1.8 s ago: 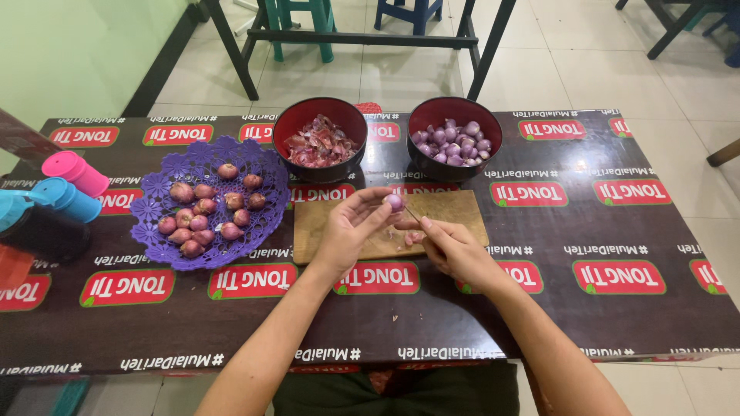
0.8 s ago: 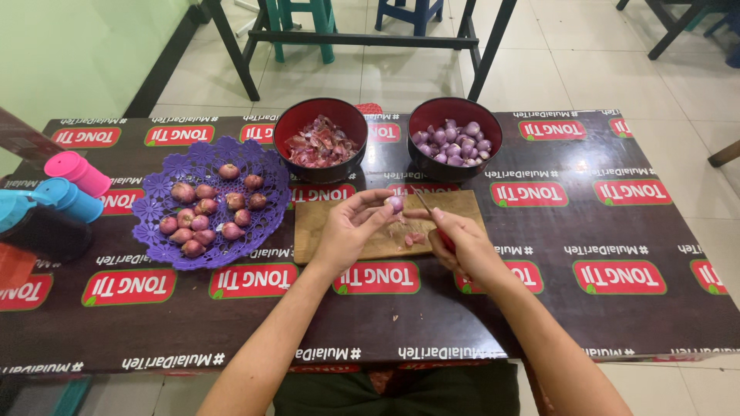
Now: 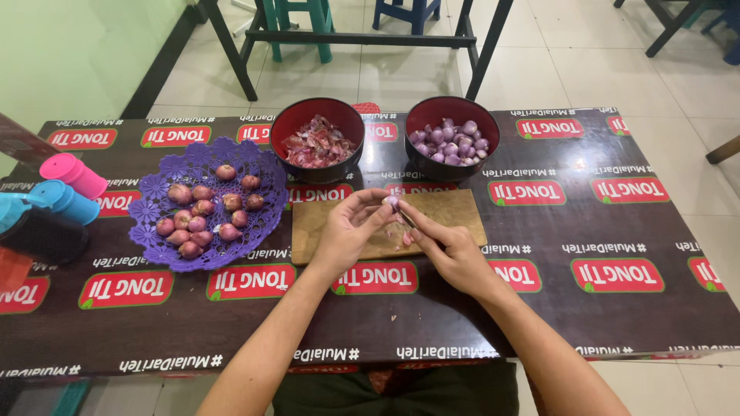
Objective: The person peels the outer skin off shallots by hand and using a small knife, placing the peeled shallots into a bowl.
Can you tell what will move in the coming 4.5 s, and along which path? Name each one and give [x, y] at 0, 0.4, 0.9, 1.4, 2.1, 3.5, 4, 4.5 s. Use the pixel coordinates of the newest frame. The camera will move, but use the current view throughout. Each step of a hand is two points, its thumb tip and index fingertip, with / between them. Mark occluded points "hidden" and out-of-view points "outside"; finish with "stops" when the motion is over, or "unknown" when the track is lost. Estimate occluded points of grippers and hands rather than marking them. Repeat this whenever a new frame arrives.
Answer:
small red-handled knife: [417, 228] [420, 225] [420, 225] [443, 223] [441, 221] [419, 228] stops
right hand: [409, 231]/[396, 201] [414, 226]/[399, 196] [413, 228]/[398, 199] [417, 222]/[417, 206] [420, 217]/[418, 207] [412, 231]/[399, 202] [421, 224]/[406, 197] [413, 228]/[396, 200]

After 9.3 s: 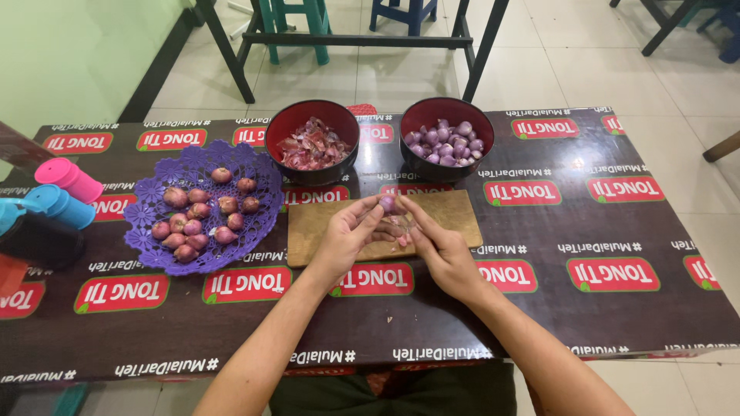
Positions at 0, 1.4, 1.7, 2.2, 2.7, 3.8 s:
small purple shallot: [387, 203] [389, 207] [393, 209] [391, 211] [368, 194] [385, 202]
small red-handled knife: [415, 228] [416, 228] [418, 227] [415, 229] [431, 225] [412, 226]
left hand: [382, 209]/[393, 194] [389, 213]/[392, 192] [389, 216]/[393, 195] [391, 213]/[393, 193] [361, 195]/[373, 185] [377, 203]/[385, 188]
right hand: [414, 232]/[399, 197] [411, 226]/[396, 199] [411, 225]/[395, 196] [409, 230]/[393, 203] [424, 223]/[413, 190] [409, 231]/[395, 194]

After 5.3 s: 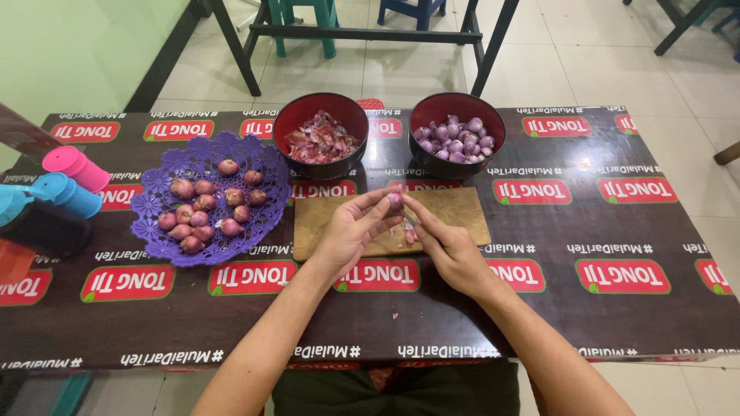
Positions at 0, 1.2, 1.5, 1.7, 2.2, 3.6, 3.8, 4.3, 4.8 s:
right hand: [419, 228]/[403, 195] [426, 224]/[411, 191] [420, 227]/[407, 190] [422, 225]/[408, 192] [432, 218]/[415, 190] [419, 225]/[404, 196] [432, 220]/[416, 191] [416, 226]/[400, 197] [416, 231]/[402, 198]

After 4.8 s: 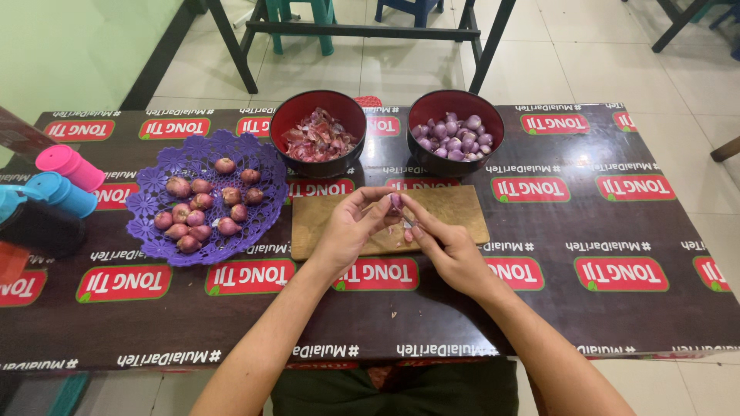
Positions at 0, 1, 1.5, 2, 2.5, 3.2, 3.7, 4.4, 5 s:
small purple shallot: [394, 201] [394, 203] [395, 205] [393, 202] [395, 208] [370, 189] [380, 196] [392, 209] [392, 196]
small red-handled knife: [414, 225] [428, 220] [421, 225] [428, 218] [421, 222] [431, 223] [433, 222] [431, 218] [412, 221]
left hand: [389, 198]/[393, 189] [388, 198]/[396, 187] [389, 200]/[396, 186] [387, 199]/[394, 183] [389, 203]/[397, 188] [363, 186]/[370, 176] [373, 191]/[383, 183] [387, 201]/[398, 194] [390, 206]/[391, 181]
right hand: [415, 230]/[401, 197] [422, 215]/[407, 184] [414, 226]/[397, 198] [424, 222]/[416, 182] [418, 225]/[403, 194] [431, 217]/[412, 192] [429, 215]/[413, 195] [436, 213]/[419, 188] [413, 229]/[397, 191]

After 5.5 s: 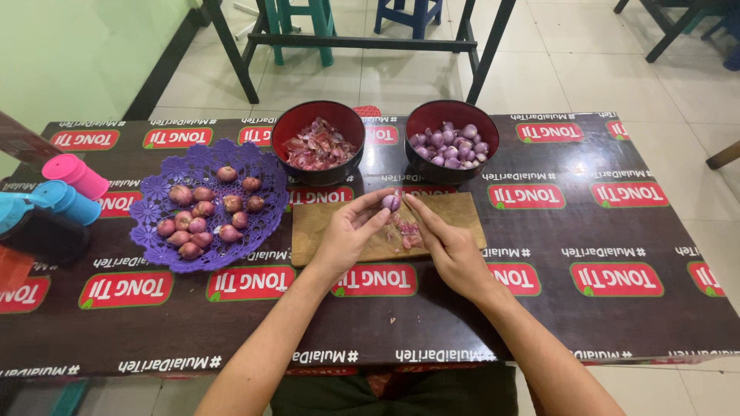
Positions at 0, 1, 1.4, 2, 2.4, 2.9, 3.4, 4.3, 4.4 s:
small purple shallot: [391, 202] [394, 205] [394, 205] [394, 208] [392, 208] [393, 205] [393, 204] [412, 220] [411, 221]
small red-handled knife: [421, 224] [422, 225] [418, 226] [418, 227] [417, 226] [431, 221] [428, 228] [440, 235] [440, 235]
left hand: [389, 210]/[389, 187] [391, 212]/[393, 189] [391, 214]/[393, 191] [393, 214]/[395, 189] [393, 217]/[392, 193] [401, 221]/[394, 191] [391, 211]/[387, 184] [409, 227]/[408, 208] [405, 223]/[408, 208]
right hand: [419, 224]/[403, 191] [421, 226]/[405, 196] [419, 232]/[402, 202] [419, 231]/[401, 202] [415, 229]/[396, 197] [427, 227]/[415, 190] [425, 223]/[407, 208] [418, 228]/[414, 208] [414, 230]/[415, 203]

